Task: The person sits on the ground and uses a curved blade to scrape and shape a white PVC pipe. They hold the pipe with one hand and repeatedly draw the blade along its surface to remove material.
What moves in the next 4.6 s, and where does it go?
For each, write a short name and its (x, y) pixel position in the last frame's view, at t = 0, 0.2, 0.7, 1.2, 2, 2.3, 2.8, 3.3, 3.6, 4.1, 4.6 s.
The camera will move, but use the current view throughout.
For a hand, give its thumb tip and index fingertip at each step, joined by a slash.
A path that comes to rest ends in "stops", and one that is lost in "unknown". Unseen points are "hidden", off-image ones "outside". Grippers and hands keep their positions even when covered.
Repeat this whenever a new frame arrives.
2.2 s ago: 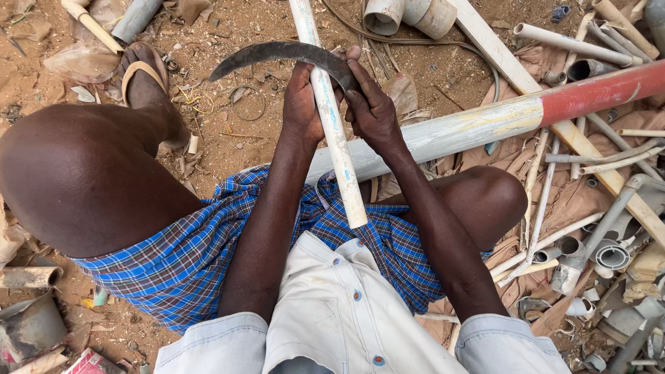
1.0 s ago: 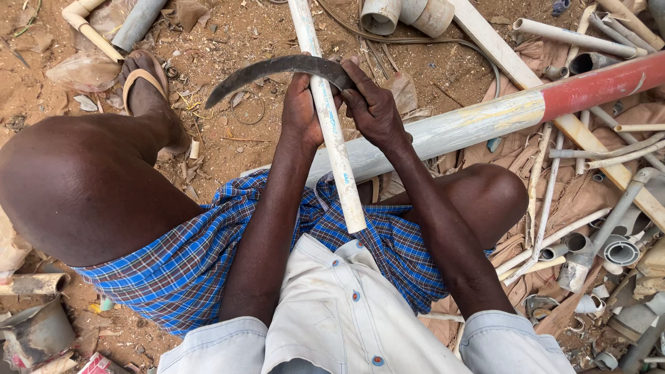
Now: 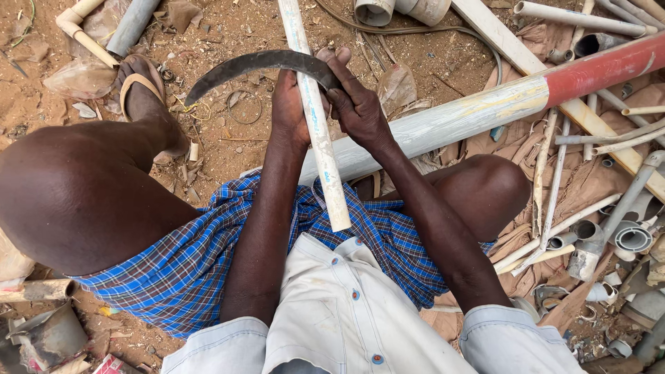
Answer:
thin white PVC pipe: (315, 112) (313, 111) (314, 109) (311, 106) (397, 98) (425, 88) (406, 71) (397, 63) (399, 86) (394, 97) (398, 97)
curved dark sickle: (297, 61) (294, 90) (293, 61) (286, 56) (424, 45) (432, 37) (447, 20) (433, 2) (437, 34) (418, 72) (419, 84)
large gray and red pipe: (484, 111) (484, 111) (484, 111) (484, 111) (484, 111) (499, 105) (510, 109) (514, 115) (498, 110) (496, 89) (501, 94)
left hand: (291, 55)/(321, 54) (285, 53)/(324, 58) (283, 51)/(327, 55) (278, 53)/(323, 53) (311, 123)/(289, 108) (298, 173)/(297, 160) (306, 183)/(312, 148) (308, 188)/(310, 138) (309, 171)/(312, 137) (313, 165)/(309, 120) (318, 165)/(306, 129)
right hand: (330, 98)/(332, 61) (327, 109)/(325, 73) (329, 98)/(333, 62) (324, 103)/(327, 66) (412, 59)/(438, 16) (476, 31)/(487, 11) (430, 43)/(462, 1) (411, 49)/(437, 13) (422, 47)/(447, 9) (420, 49)/(429, 22) (424, 45)/(424, 36)

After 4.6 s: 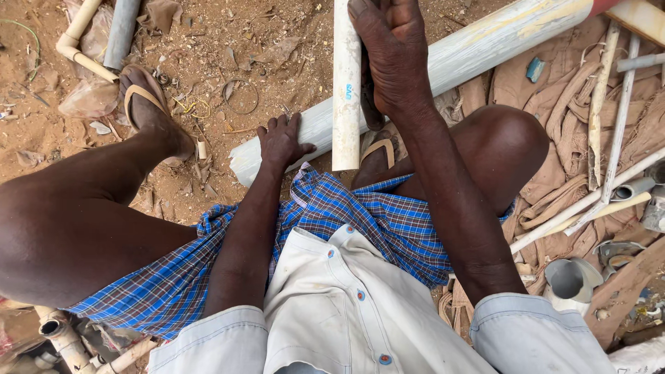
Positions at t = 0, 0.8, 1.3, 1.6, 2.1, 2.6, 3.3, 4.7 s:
thin white PVC pipe: (347, 83) (330, 38) (323, 23) (319, 24) (314, 24) (312, 30) (306, 28) (300, 89)
curved dark sickle: (369, 62) outside outside outside outside outside outside (301, 37)
large gray and red pipe: (488, 44) (488, 61) (488, 65) (474, 53) (446, 41) (435, 35) (409, 20) (392, 35)
left hand: (317, 152)/(298, 116) (309, 160)/(304, 121) (309, 165)/(302, 118) (300, 154)/(287, 103) (289, 129)/(278, 95) (281, 112)/(255, 84) (261, 115)/(242, 85) (264, 65)/(291, 61)
right hand: (360, 14)/(361, 1) (332, 12)/outside (324, 25)/outside (319, 25)/outside (309, 18)/outside (312, 27)/outside (302, 26)/outside (298, 76)/(316, 28)

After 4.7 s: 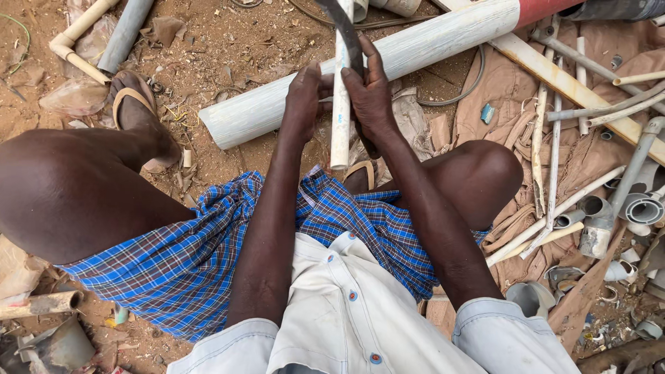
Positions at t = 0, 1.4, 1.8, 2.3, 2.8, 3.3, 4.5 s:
thin white PVC pipe: (342, 85) (305, 109) (303, 109) (293, 107) (277, 109) (282, 112) (285, 113)
curved dark sickle: (351, 42) (275, 69) (273, 74) (266, 86) (260, 110) (263, 108) (269, 117)
large gray and red pipe: (442, 37) (425, 39) stops
left hand: (314, 61)/(330, 66) (273, 56)/(292, 60) (264, 56)/(283, 62) (256, 58)/(271, 60) (241, 58)/(267, 61) (244, 57)/(273, 58) (250, 63)/(272, 60)
right hand: (345, 72)/(362, 38) (315, 101)/(315, 73) (310, 104)/(308, 77) (304, 112)/(300, 85) (297, 125)/(289, 95) stops

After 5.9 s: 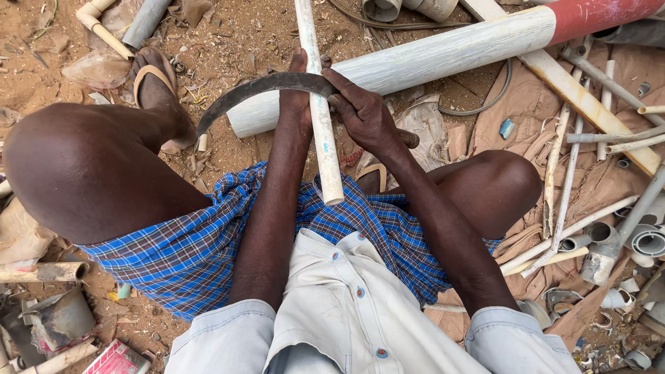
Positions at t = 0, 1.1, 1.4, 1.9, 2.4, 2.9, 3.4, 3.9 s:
curved dark sickle: (301, 81) (291, 102) (291, 94) (293, 98) (293, 78) (288, 85) (284, 103) (285, 98)
left hand: (294, 47)/(309, 49) (285, 45)/(307, 51) (293, 47)/(310, 53) (290, 47)/(305, 52) (290, 45)/(305, 49) (290, 45)/(309, 49) (285, 46)/(313, 51) (281, 47)/(301, 52)
right hand: (328, 102)/(326, 73) (324, 118)/(319, 88) (324, 110)/(321, 80) (325, 111)/(320, 81) (327, 107)/(325, 76) (321, 108)/(318, 76) (319, 117)/(316, 86) (318, 116)/(313, 85)

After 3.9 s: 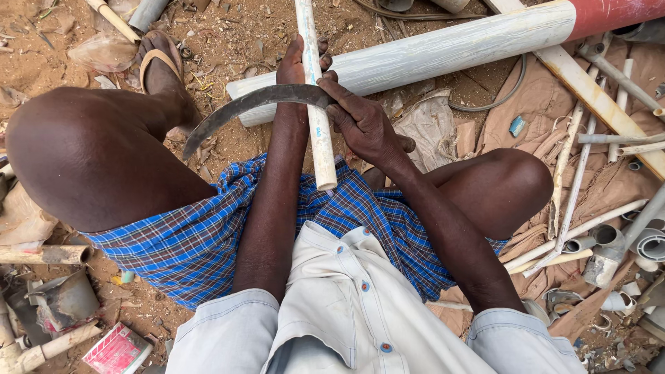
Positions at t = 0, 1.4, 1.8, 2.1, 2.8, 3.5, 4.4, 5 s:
thin white PVC pipe: (315, 95) (323, 98) (323, 98) (323, 98) (307, 95) (296, 91) (293, 93) (282, 91)
curved dark sickle: (294, 93) (304, 84) (303, 85) (306, 74) (299, 74) (298, 90) (306, 72) (303, 91)
left hand: (291, 42)/(312, 47) (302, 47)/(318, 50) (303, 46)/(315, 46) (304, 43)/(318, 43) (282, 32)/(300, 32) (266, 32)/(284, 27) (257, 33)/(281, 32) (246, 29)/(270, 28)
right hand: (327, 112)/(323, 81) (334, 104)/(330, 76) (335, 105)/(332, 74) (337, 99)/(334, 68) (334, 102)/(332, 72) (330, 107)/(328, 75) (338, 99)/(338, 69) (335, 108)/(333, 77)

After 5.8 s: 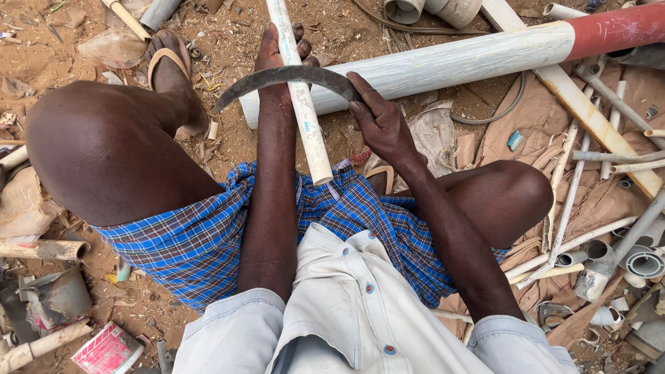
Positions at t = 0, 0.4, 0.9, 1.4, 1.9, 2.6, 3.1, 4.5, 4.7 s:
thin white PVC pipe: (299, 91) (298, 93) (297, 92) (300, 93) (306, 94) (312, 94) (314, 94) (321, 96) (320, 93)
curved dark sickle: (317, 76) (317, 68) (316, 86) (315, 83) (320, 73) (320, 82) (321, 84) (323, 84) (321, 89)
left hand: (263, 25)/(286, 22) (264, 25)/(290, 27) (264, 24)/(286, 22) (265, 26)/(288, 24) (274, 28)/(296, 29) (278, 30)/(300, 31) (283, 31)/(299, 32) (293, 34)/(306, 36) (293, 37)/(306, 39)

